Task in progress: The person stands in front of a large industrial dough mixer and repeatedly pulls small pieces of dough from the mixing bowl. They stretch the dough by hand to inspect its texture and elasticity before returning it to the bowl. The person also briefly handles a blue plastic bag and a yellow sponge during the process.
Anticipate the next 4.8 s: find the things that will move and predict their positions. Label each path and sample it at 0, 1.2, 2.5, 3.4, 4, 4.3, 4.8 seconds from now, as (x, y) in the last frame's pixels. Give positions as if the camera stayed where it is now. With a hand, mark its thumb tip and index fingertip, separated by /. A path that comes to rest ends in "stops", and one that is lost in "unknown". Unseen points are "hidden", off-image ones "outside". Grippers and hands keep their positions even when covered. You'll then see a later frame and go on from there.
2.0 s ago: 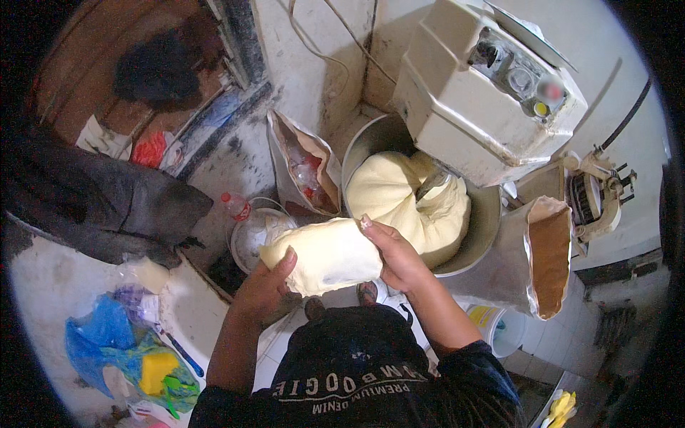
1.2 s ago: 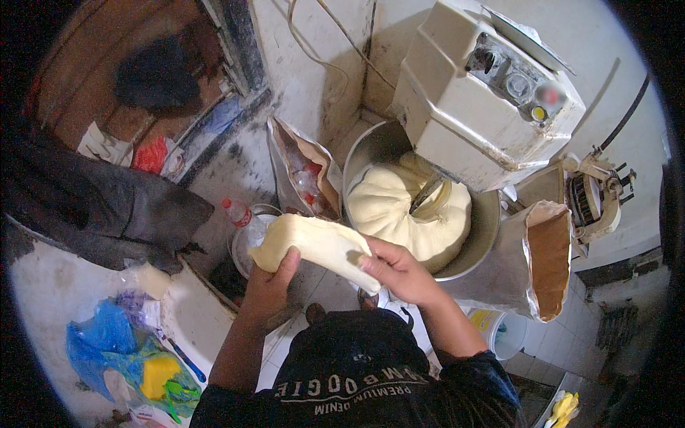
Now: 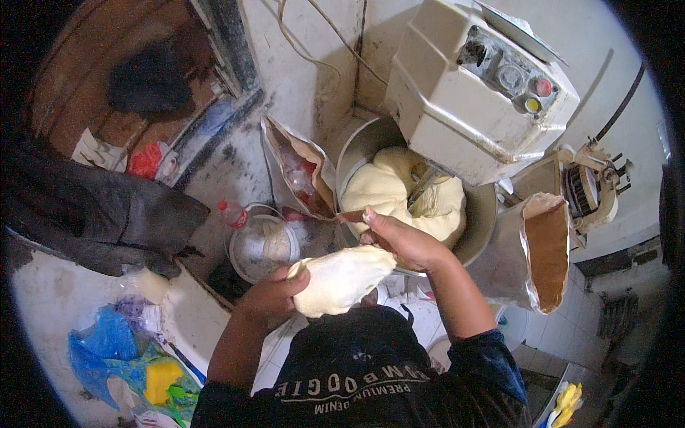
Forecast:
small piece of pale dough: (340, 279) (326, 259) (446, 201) hidden hidden hidden hidden
left hand: (309, 271)/(324, 267) (301, 260)/(309, 252) (278, 265)/(272, 245) (290, 299)/(283, 291) (290, 306)/(284, 299) stops
right hand: (368, 211)/(347, 222) (353, 258)/(355, 229) (448, 226)/(456, 215) (427, 257)/(437, 238) (436, 248)/(440, 229) (387, 253)/(397, 235) (443, 249)/(445, 231)

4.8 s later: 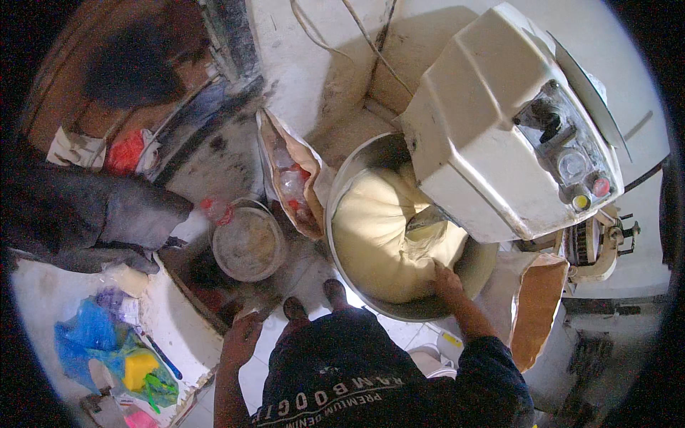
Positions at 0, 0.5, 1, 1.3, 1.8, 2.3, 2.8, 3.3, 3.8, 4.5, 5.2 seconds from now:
lump of yellow margarine: hidden hidden hidden hidden hidden hidden hidden (143, 364) (140, 372) (308, 417) (396, 282)
left hand: (260, 328)/(255, 316) (263, 332)/(260, 318) (268, 332)/(263, 317) (277, 350)/(269, 341) (286, 396)/(287, 393) outside outside outside outside (225, 405)/(226, 396) (239, 309)/(236, 301)
right hand: (431, 280)/(438, 260) (376, 263)/(381, 260) (420, 291)/(423, 287) (404, 276)/(404, 267) (363, 251)/(364, 244) (198, 382)/(181, 376) (147, 361)/(128, 356) (150, 368)/(136, 363) (135, 374)/(136, 369) (327, 409)/(309, 411) (396, 271)/(394, 268)

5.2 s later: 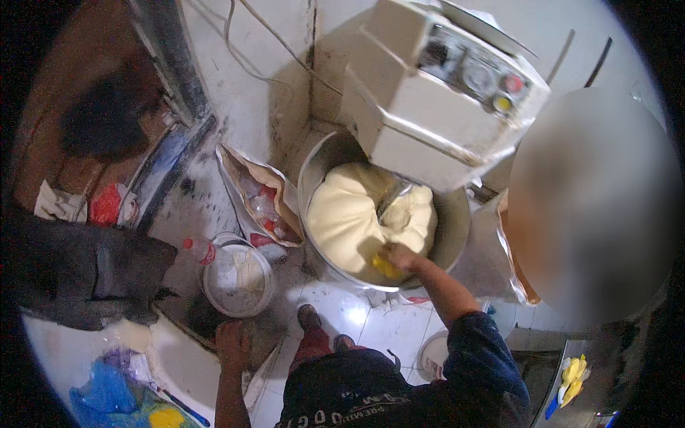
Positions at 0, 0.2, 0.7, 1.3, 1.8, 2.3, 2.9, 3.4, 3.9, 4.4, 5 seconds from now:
left hand: (244, 335)/(239, 328) (238, 338)/(233, 331) (240, 337)/(234, 330) (240, 339)/(233, 336) (241, 337)/(233, 334) (242, 336)/(233, 329) (240, 337)/(231, 327) (239, 333)/(232, 327) (238, 330)/(230, 313) (239, 333)/(229, 324) (240, 331)/(230, 321)
right hand: (380, 254)/(378, 254) (393, 281)/(396, 281) (325, 274)/(323, 278) (306, 186)/(296, 193) (310, 182)/(298, 189) (310, 202)/(296, 209) (313, 201)/(297, 208) (323, 164)/(305, 167) (322, 155)/(307, 157) (312, 183)/(299, 184) (330, 232)/(319, 240)

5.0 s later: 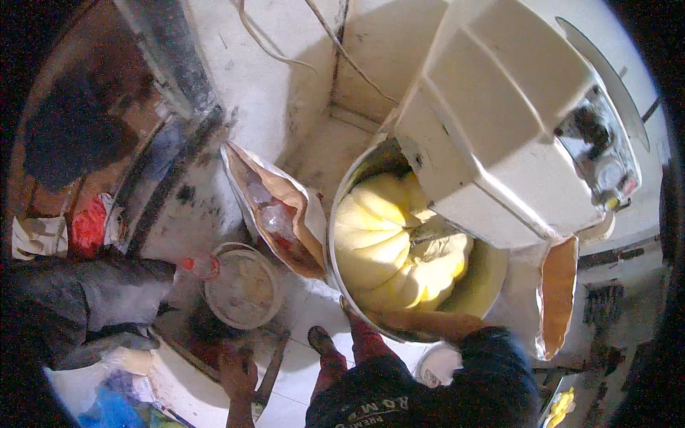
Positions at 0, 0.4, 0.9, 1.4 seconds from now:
left hand: (251, 362)/(239, 351) (249, 363)/(237, 350) (250, 364)/(238, 357) (250, 370)/(240, 365)
right hand: (358, 263)/(343, 267) (346, 254)/(328, 264) (329, 252)/(331, 251) (362, 303)/(366, 301)

